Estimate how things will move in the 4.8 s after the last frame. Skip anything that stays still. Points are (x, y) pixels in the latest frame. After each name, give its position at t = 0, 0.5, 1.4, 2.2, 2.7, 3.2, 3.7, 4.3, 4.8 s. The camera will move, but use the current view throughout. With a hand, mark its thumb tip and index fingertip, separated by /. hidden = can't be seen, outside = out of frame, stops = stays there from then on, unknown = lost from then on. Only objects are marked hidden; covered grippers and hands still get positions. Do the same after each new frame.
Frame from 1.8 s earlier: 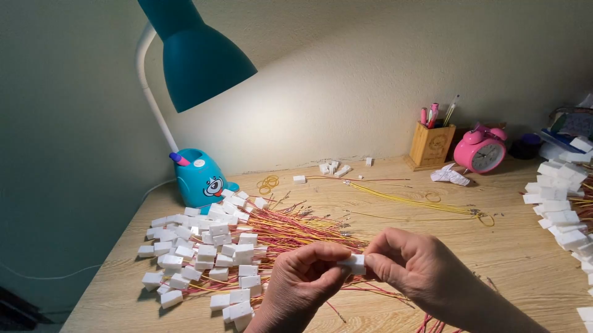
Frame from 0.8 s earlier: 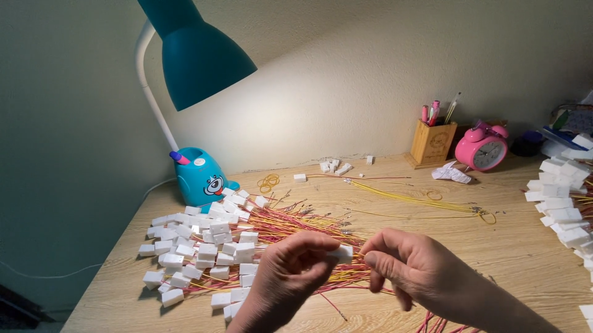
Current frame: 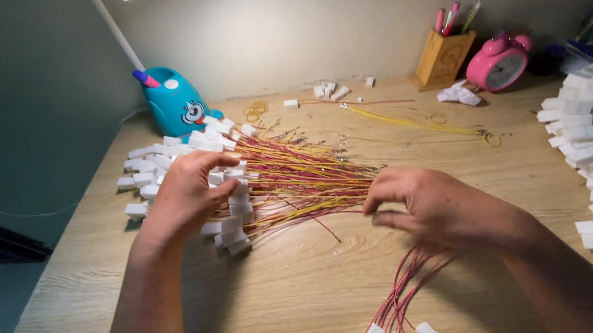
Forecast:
white connector with red wire: hidden outside (367, 286) (334, 170) (339, 169) (349, 158) (348, 167) (346, 176) (321, 176)
left hand: (235, 183)/(239, 162) (315, 197)/(319, 184) (342, 215)/(350, 211) (331, 172)/(339, 165) (327, 168)/(340, 179) (323, 166)/(338, 166) (329, 169)/(339, 160) (340, 175)/(348, 167) (320, 178)/(324, 170)
right hand: (372, 225)/(369, 221) (392, 299)/(393, 301) (391, 265)/(396, 264) (373, 162)/(375, 169) (367, 169)/(365, 172) (371, 160)/(378, 175) (370, 159)/(377, 177) (365, 167)/(372, 181) (422, 158)/(428, 171)

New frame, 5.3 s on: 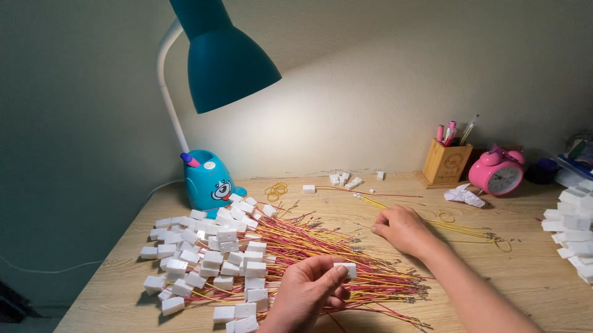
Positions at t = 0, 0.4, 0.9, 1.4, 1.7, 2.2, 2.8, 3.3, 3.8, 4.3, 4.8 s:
yellow wire with metal terminals: (428, 239) (411, 247) (381, 263) (381, 258) (381, 256) (382, 260) (382, 261) (374, 267) (372, 263) (366, 264) (362, 264)
left hand: (345, 269)/(348, 265) (345, 269)/(347, 259) (347, 269)/(353, 254) (345, 267)/(351, 252) (347, 268)/(352, 253) (347, 268)/(352, 254) (348, 268)/(352, 254) (347, 269)/(349, 254) stops
right hand: (371, 229)/(379, 232) (400, 204)/(402, 207) (389, 262)/(395, 268) (390, 259)/(398, 264) (389, 253)/(397, 262) (390, 256)/(401, 265) (390, 257)/(401, 264) (379, 272)/(384, 275) (375, 264)/(387, 278) (368, 263)/(371, 268) (364, 263)/(375, 268)

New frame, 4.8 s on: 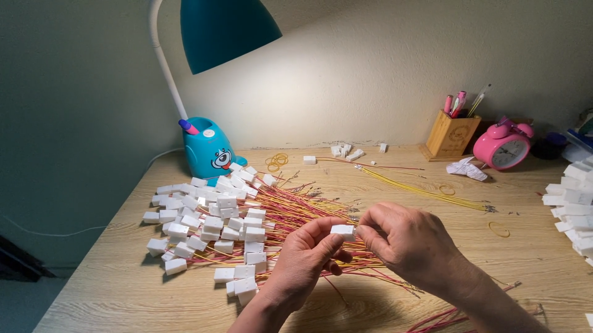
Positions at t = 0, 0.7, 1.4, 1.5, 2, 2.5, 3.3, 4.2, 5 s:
white connector with red wire: (342, 232) (338, 230) (336, 230) (337, 232) (337, 229) (336, 230) (337, 230) (330, 226) (332, 227)
left hand: (342, 236)/(345, 224) (339, 234)/(342, 223) (337, 235)/(342, 226) (339, 235)/(344, 226) (339, 233)/(343, 224) (336, 233)/(340, 225) (337, 234)/(342, 223) (334, 226)/(335, 220) (333, 229)/(337, 222)
right hand: (360, 230)/(371, 234) (356, 230)/(364, 234) (354, 230)/(362, 236) (353, 232)/(362, 238) (354, 228)/(360, 236) (355, 229)/(362, 236) (356, 230)/(358, 240) (359, 228)/(365, 240) (361, 228)/(368, 239)

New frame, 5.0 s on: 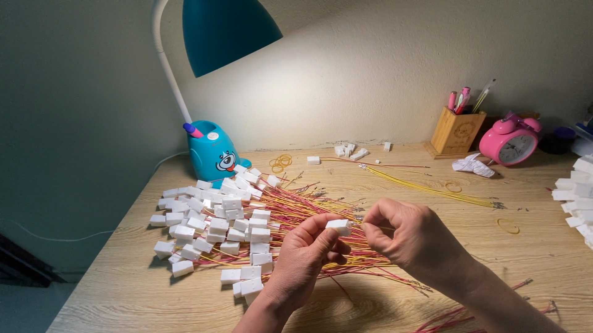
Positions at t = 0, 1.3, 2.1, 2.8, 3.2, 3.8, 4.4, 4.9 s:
white connector with red wire: (337, 227) (342, 233) (343, 235) (340, 235) (338, 231) (340, 235) (275, 226) (277, 229)
left hand: (338, 229)/(342, 221) (342, 235)/(347, 226) (345, 236)/(351, 228) (342, 237)/(349, 231) (337, 234)/(343, 224) (343, 238)/(348, 231) (273, 227)/(273, 216) (290, 223)/(290, 201)
right hand: (367, 227)/(374, 237) (360, 237)/(368, 238) (370, 243)/(370, 246) (358, 237)/(363, 241) (353, 236)/(356, 239) (356, 236)/(359, 243) (377, 240)/(384, 250) (385, 329)/(391, 329)

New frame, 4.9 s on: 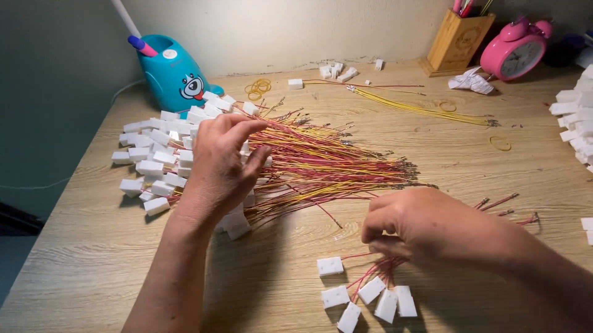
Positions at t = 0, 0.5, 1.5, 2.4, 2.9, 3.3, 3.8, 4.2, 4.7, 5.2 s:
white connector with red wire: (330, 266) (335, 228) (336, 159) (340, 149) (344, 154) (333, 158) (325, 165) (328, 168) stops
yellow wire with metal terminals: hidden hidden hidden hidden hidden hidden hidden hidden (388, 103) (407, 78)
left hand: (269, 149)/(267, 125) (356, 194)/(358, 190) (354, 170)/(343, 142) (333, 159)/(333, 135) (321, 145)/(340, 142) (327, 160)/(332, 146) (323, 164)/(326, 152) (324, 169)/(327, 158) (326, 169)/(331, 156) (326, 166)/(331, 153)
right hand: (371, 248)/(376, 248) (409, 243)/(402, 237) (354, 159)/(354, 171) (369, 153)/(371, 155) (367, 149)/(371, 153) (365, 163)/(366, 155) (404, 115)/(404, 120) (372, 102)/(376, 106) (386, 100)/(394, 109) (398, 84)/(401, 92)

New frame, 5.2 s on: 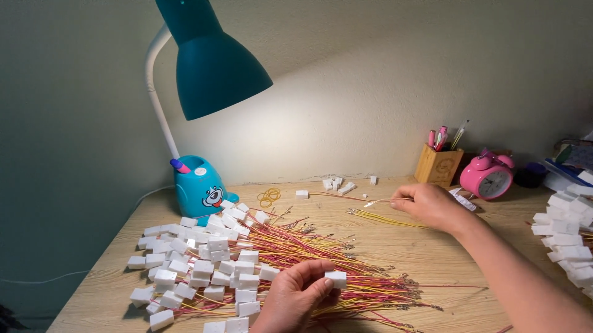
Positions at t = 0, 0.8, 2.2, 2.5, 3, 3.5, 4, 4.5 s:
white connector with red wire: (335, 279) (353, 291) (342, 277) (344, 280) (345, 280) (347, 282) stops
yellow wire with metal terminals: (398, 199) (382, 279) (379, 269) (378, 271) (381, 275) (374, 278) (372, 280) (368, 279)
left hand: (332, 280)/(336, 266) (344, 283)/(355, 271) (336, 278)/(340, 263) (341, 282)/(343, 264) (343, 283)/(344, 266) (344, 283)/(346, 268) stops
right hand: (392, 204)/(395, 210) (383, 289)/(371, 281) (382, 269)/(387, 278) (384, 273)/(388, 280) (387, 281)/(396, 287) (377, 283)/(390, 290) (379, 287)/(389, 294) (371, 283)/(377, 297)

